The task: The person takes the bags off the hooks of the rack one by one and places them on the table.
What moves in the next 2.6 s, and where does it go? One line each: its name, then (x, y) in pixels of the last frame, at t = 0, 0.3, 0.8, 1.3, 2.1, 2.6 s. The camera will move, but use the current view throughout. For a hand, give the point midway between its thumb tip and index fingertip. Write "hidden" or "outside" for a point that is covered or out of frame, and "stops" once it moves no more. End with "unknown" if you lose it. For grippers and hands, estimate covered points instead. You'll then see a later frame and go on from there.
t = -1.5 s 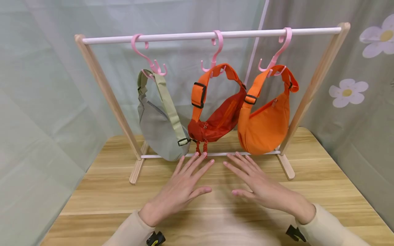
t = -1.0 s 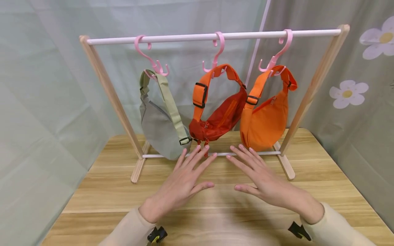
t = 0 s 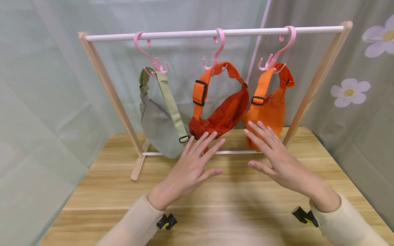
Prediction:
left hand: (217, 155) (223, 150) (232, 137) (242, 128) (256, 107) (264, 96)
right hand: (240, 149) (250, 139) (262, 126) (274, 105) (289, 59) (283, 38)

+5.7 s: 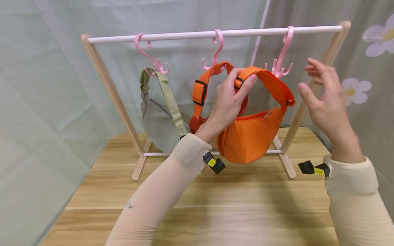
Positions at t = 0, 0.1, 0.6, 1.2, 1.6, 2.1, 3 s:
bright orange crescent bag: (251, 135) (250, 135) (247, 139) (271, 141) (278, 143) (282, 147) (300, 162)
left hand: (248, 76) (246, 77) (237, 85) (225, 119) (230, 132) (230, 143) (247, 144)
right hand: (297, 71) (289, 85) (271, 103) (299, 95) (295, 91) (306, 96) (339, 118)

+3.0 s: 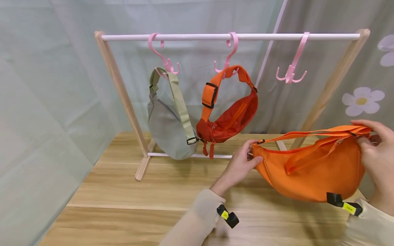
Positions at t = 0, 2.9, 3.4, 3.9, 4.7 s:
bright orange crescent bag: (313, 171) (317, 187) (317, 187) (320, 184) (320, 184)
left hand: (256, 150) (277, 180) (277, 179) (272, 166) (269, 159)

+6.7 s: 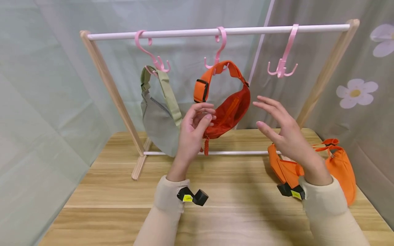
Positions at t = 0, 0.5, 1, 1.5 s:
left hand: (205, 110) (198, 92) (197, 84) (199, 80)
right hand: (249, 115) (252, 95) (254, 74) (244, 52)

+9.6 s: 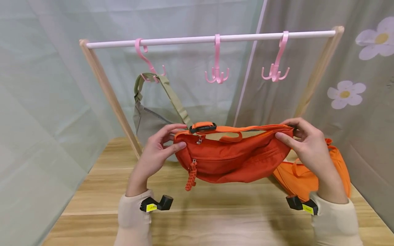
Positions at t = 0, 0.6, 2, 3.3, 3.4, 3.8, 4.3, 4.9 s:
dark red waist bag with orange strap: hidden (228, 166) (226, 177) (226, 179) (226, 179) stops

